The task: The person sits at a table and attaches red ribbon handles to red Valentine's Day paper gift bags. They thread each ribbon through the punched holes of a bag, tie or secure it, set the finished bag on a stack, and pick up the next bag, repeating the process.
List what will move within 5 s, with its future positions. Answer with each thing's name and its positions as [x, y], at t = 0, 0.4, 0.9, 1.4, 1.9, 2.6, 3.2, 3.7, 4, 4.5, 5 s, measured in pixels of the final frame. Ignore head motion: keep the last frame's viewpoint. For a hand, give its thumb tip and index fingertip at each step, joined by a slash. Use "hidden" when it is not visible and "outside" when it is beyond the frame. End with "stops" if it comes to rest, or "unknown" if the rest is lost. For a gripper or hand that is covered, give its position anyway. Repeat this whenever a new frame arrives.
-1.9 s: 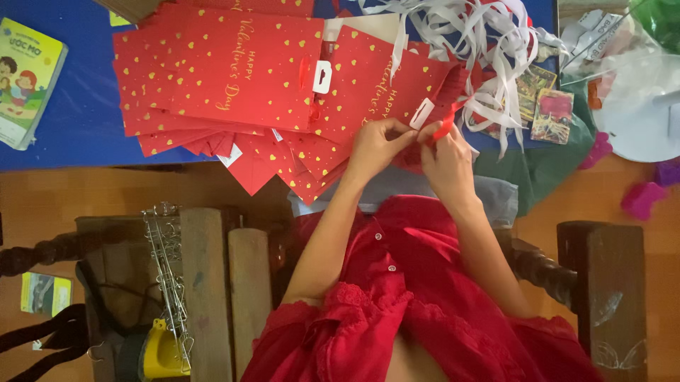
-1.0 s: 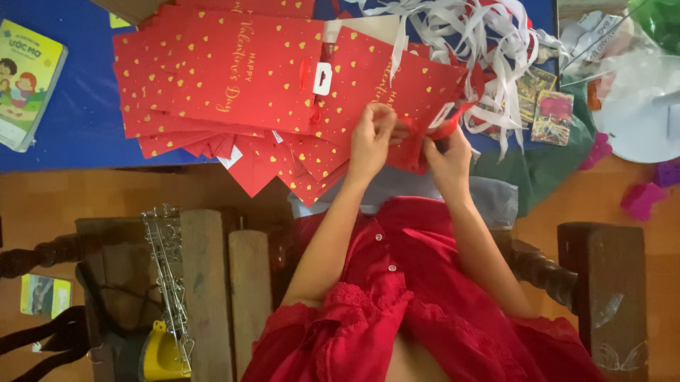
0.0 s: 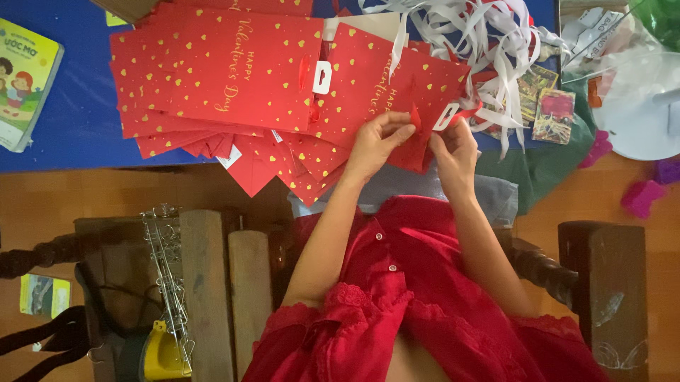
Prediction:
red Valentine's gift bag: [393, 95] [394, 94] [390, 100] [392, 100] [391, 101] [390, 102] [383, 106] [382, 108] [380, 129] [374, 125] [366, 127]
red ribbon: [416, 119] [397, 118] [403, 114] [378, 177] [401, 171] [426, 164] [442, 152] [431, 138] [398, 96] [400, 152] [408, 170]
left hand: [409, 130]/[408, 122] [391, 123]/[394, 127] [392, 127]/[397, 123] [367, 125]/[375, 117] [405, 133]/[410, 124] [411, 146]/[437, 131] [436, 163]/[433, 155] [418, 152]/[416, 145] [399, 109]/[388, 106] [388, 90]/[394, 77] [414, 124]/[414, 124]
right hand: [432, 135]/[435, 121] [424, 134]/[431, 123] [425, 138]/[442, 116] [428, 139]/[443, 110] [429, 137]/[445, 111] [450, 126]/[442, 111] [446, 126]/[439, 128] [443, 129]/[437, 128] [435, 133]/[432, 129] [434, 135]/[427, 126] [431, 140]/[432, 110]

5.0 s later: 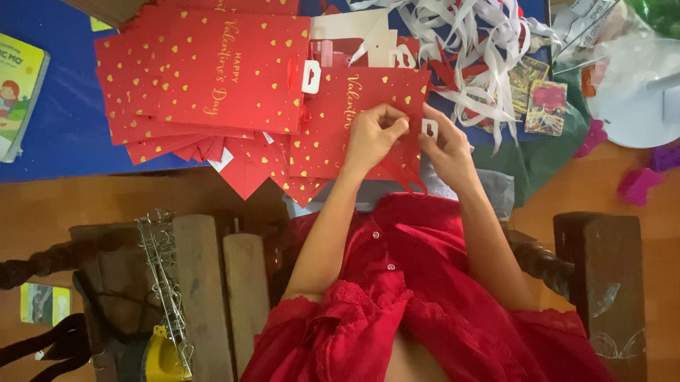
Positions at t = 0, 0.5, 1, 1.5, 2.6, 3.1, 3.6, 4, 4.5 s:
red ribbon: [402, 168] [388, 164] [391, 168] [389, 171] [386, 169] [420, 113] [393, 154] [384, 143] [376, 132]
left hand: [405, 121]/[405, 120] [397, 126]/[395, 132] [396, 117]/[397, 122] [410, 121]/[401, 126] [412, 112]/[399, 119] [411, 114]/[398, 123] [406, 126]/[403, 129] [367, 111]/[369, 119] [403, 134]/[399, 114]
right hand: [423, 137]/[423, 106] [418, 144]/[414, 118] [425, 138]/[415, 125] [418, 124]/[416, 121] [413, 123]/[413, 115] [434, 117]/[432, 114] [419, 121]/[422, 109] [412, 126]/[413, 115] [414, 123]/[414, 113]

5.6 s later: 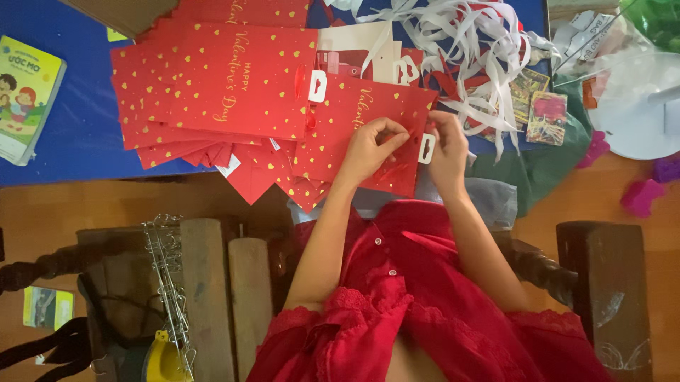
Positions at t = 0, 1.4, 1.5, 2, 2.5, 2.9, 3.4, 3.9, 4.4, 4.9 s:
red Valentine's gift bag: [361, 135] [361, 134] [361, 134] [360, 134] [360, 134] [361, 135] [364, 135] [361, 135] [360, 131] [378, 135]
red ribbon: [391, 155] [435, 132] [449, 129] [426, 145] [428, 142] [450, 138] [456, 138] [459, 146] [452, 145] [449, 134]
left hand: [405, 136]/[404, 136] [402, 134]/[400, 132] [402, 135]/[400, 132] [399, 136]/[397, 132] [399, 136]/[399, 132] [400, 136]/[399, 133] [403, 137]/[402, 132] [427, 178]/[404, 106] [404, 141]/[399, 135] [407, 157]/[402, 156]
right hand: [431, 127]/[429, 115] [427, 136]/[425, 124] [438, 128]/[438, 123] [418, 142]/[417, 127] [424, 145]/[420, 129] [433, 132]/[433, 121] [439, 132]/[439, 127] [437, 133]/[440, 130] [428, 138]/[425, 128] [405, 183]/[399, 173]

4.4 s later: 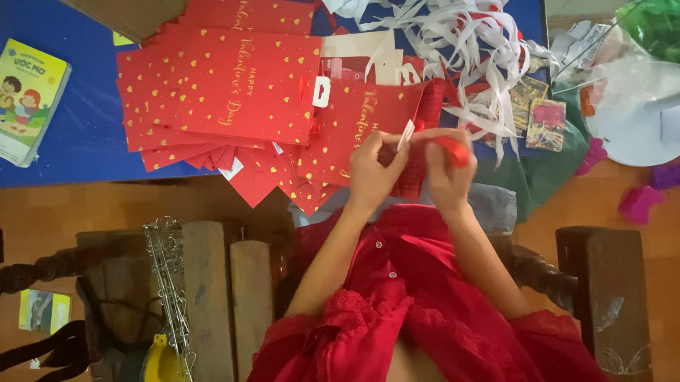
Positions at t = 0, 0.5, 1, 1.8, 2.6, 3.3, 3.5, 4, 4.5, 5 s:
red Valentine's gift bag: [363, 136] [381, 139] [384, 126] [373, 121] [364, 122] [375, 122] [374, 152] [338, 133] stops
red ribbon: [454, 151] [451, 140] [448, 127] hidden hidden hidden hidden hidden hidden hidden
stack of red Valentine's gift bags: [237, 87] [237, 87] [237, 87] [236, 86] [204, 99] [210, 100] stops
left hand: [406, 146]/[401, 140] [409, 162]/[405, 160] [433, 166]/[426, 149] [320, 121]/[297, 84] [290, 111]/[252, 86] [394, 168]/[410, 144] [394, 163]/[399, 150] [414, 163]/[400, 128] [399, 139]/[383, 135] [380, 138]/[375, 141]
right hand: [430, 143]/[427, 134] [407, 188]/[401, 177] [429, 154]/[472, 102] [359, 139]/[367, 101] [332, 172]/[327, 124] [420, 190]/[430, 130] [444, 169]/[441, 152] [408, 134]/[404, 127] [447, 67]/[451, 62] [407, 116]/[407, 109]

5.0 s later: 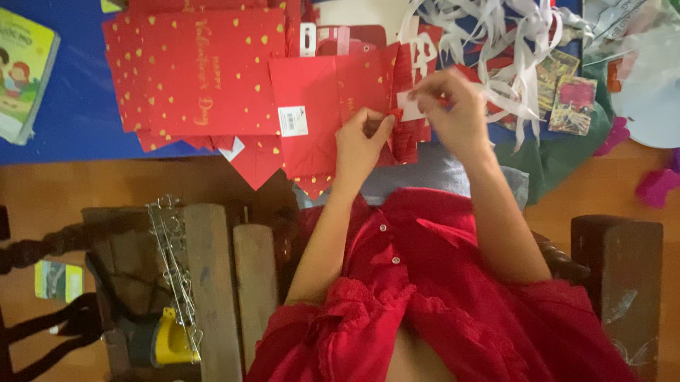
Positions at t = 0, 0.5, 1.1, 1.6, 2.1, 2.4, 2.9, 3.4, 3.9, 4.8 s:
red ribbon: [459, 76] [440, 86] [442, 85] [453, 89] [451, 95] [375, 120] [350, 118] [358, 114] [383, 111] [371, 118]
left hand: [391, 119]/[385, 122] [382, 135]/[381, 120] [391, 140]/[391, 130] [377, 122]/[377, 120] [385, 125]/[387, 124] [373, 117]/[374, 113] [357, 110]/[371, 111] [368, 113]/[374, 115] [395, 132]/[388, 119] [373, 117]/[369, 110]
right hand: [422, 96]/[422, 88] [399, 132]/[400, 126] [402, 132]/[404, 126] stops

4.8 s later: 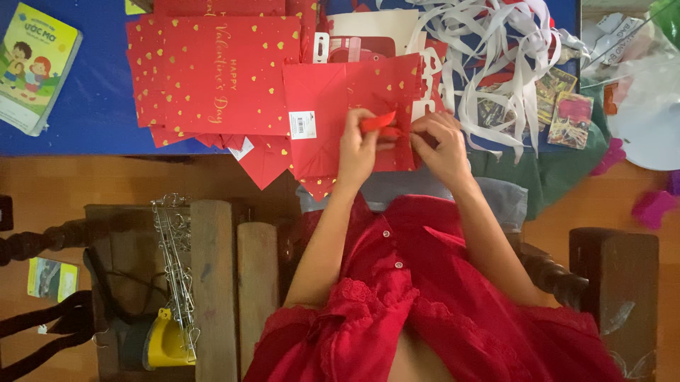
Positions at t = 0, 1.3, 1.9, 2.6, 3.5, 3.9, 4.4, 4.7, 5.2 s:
red ribbon: [378, 123] [361, 126] [342, 119] [349, 108] [404, 113] stops
left hand: [380, 122]/[377, 115] [370, 120]/[376, 118] [315, 105]/[320, 89] [312, 83]/[307, 55] [394, 96]/[393, 91] [399, 106]/[398, 99] [408, 97]/[407, 84] [409, 98]/[408, 87] [404, 94]/[401, 90]
right hand: [412, 138]/[414, 131] [413, 138]/[412, 131] [411, 137]/[414, 131] [413, 137]/[417, 132] [417, 129]/[423, 107] [416, 131]/[422, 108] [422, 121]/[420, 107] [427, 90]/[423, 89] [422, 101]/[420, 91]

